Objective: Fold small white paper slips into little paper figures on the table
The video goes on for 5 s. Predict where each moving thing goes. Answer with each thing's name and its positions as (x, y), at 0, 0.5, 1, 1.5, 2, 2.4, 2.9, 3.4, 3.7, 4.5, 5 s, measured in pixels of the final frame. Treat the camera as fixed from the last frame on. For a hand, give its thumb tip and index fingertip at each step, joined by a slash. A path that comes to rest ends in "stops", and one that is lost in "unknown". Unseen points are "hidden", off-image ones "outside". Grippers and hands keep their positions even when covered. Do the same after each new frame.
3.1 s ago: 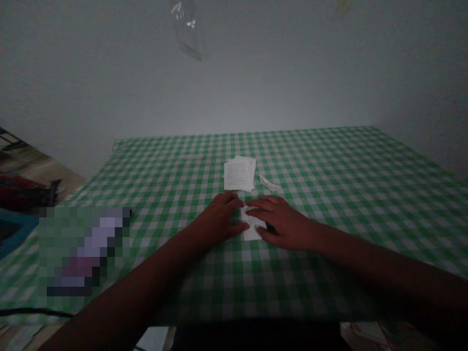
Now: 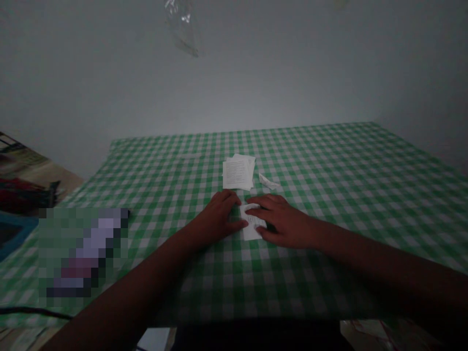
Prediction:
right hand: (259, 231)/(245, 214) (259, 231)/(245, 214) (259, 231)/(245, 215) (259, 231)/(245, 214) (258, 231)/(245, 215) (260, 230)/(248, 214) (263, 211)/(260, 213) (262, 213)/(258, 206) (268, 226)/(258, 207) (269, 226)/(259, 206) (265, 218)/(260, 206)

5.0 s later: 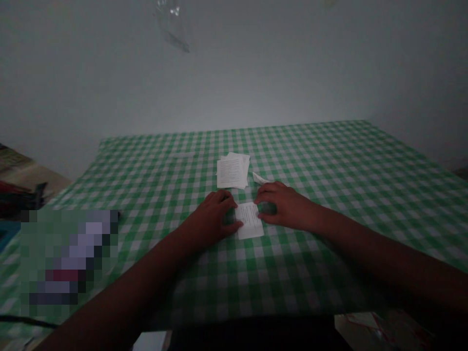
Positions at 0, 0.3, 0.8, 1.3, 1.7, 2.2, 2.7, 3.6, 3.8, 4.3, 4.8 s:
left hand: (241, 225)/(239, 211) (240, 225)/(239, 211) (240, 225)/(239, 211) (245, 232)/(239, 211) (244, 233)/(241, 209) (245, 235)/(249, 219) (247, 241)/(253, 215) stops
right hand: (260, 217)/(255, 205) (266, 232)/(254, 204) (262, 228)/(254, 204) (257, 223)/(255, 212) (257, 208)/(257, 210) (256, 214)/(263, 205) (257, 224)/(267, 216) (260, 221)/(267, 216) (259, 220)/(265, 215) stops

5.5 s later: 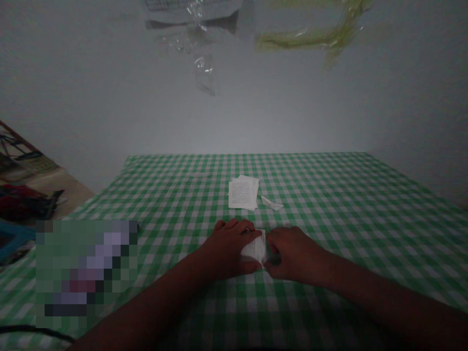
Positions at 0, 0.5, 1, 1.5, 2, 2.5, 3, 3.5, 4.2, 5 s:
small white printed paper slip: (253, 248) (252, 249) (254, 248) (254, 248) (254, 249) (254, 247) (254, 242) (252, 238) (253, 236) (252, 241)
left hand: (258, 269)/(263, 236) (257, 270)/(263, 236) (259, 270)/(263, 236) (259, 270)/(263, 235) (258, 269)/(263, 234) (258, 269)/(263, 233) (258, 262)/(260, 230) (256, 251)/(257, 223) (255, 249)/(256, 225) (245, 238)/(253, 234)
right hand: (270, 264)/(275, 256) (269, 256)/(275, 250) (269, 251)/(276, 248) (269, 254)/(277, 249) (267, 258)/(276, 253) (267, 222)/(275, 228) (264, 231)/(264, 227) (265, 235)/(264, 235) (263, 232)/(260, 229) (265, 239)/(258, 240)

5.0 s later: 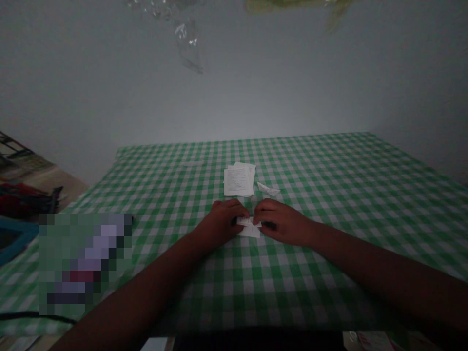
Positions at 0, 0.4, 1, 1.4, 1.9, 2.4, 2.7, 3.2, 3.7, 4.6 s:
left hand: (242, 225)/(249, 220) (246, 240)/(251, 223) (244, 233)/(250, 227) (244, 234)/(248, 229) (243, 234)/(249, 231) (244, 234)/(248, 233) (244, 234)/(248, 233) (245, 234)/(247, 233) (244, 234)/(247, 233) (245, 237)/(253, 237)
right hand: (262, 225)/(254, 226) (260, 235)/(252, 230) (261, 231)/(255, 232) (262, 232)/(255, 234) (263, 235)/(257, 237) (262, 236)/(256, 238) (262, 235)/(256, 238) (262, 235)/(256, 237) (257, 235)/(255, 230) (255, 234)/(254, 232)

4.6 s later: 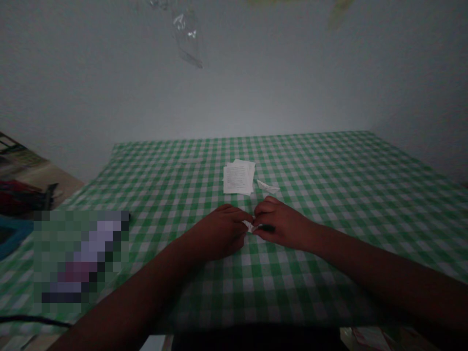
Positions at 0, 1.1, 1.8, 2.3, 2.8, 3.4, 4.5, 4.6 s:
left hand: (244, 235)/(252, 235) (243, 235)/(247, 237) (243, 238)/(255, 236) (248, 230)/(247, 230) (247, 231)/(250, 224) (248, 236)/(248, 221) (248, 240)/(257, 237) (248, 241)/(258, 239)
right hand: (254, 232)/(253, 230) (257, 232)/(255, 229) (266, 222)/(262, 224) (268, 232)/(270, 238) (261, 237)/(261, 243) (259, 216)/(258, 220) (259, 216)/(259, 209) (259, 222)/(259, 213)

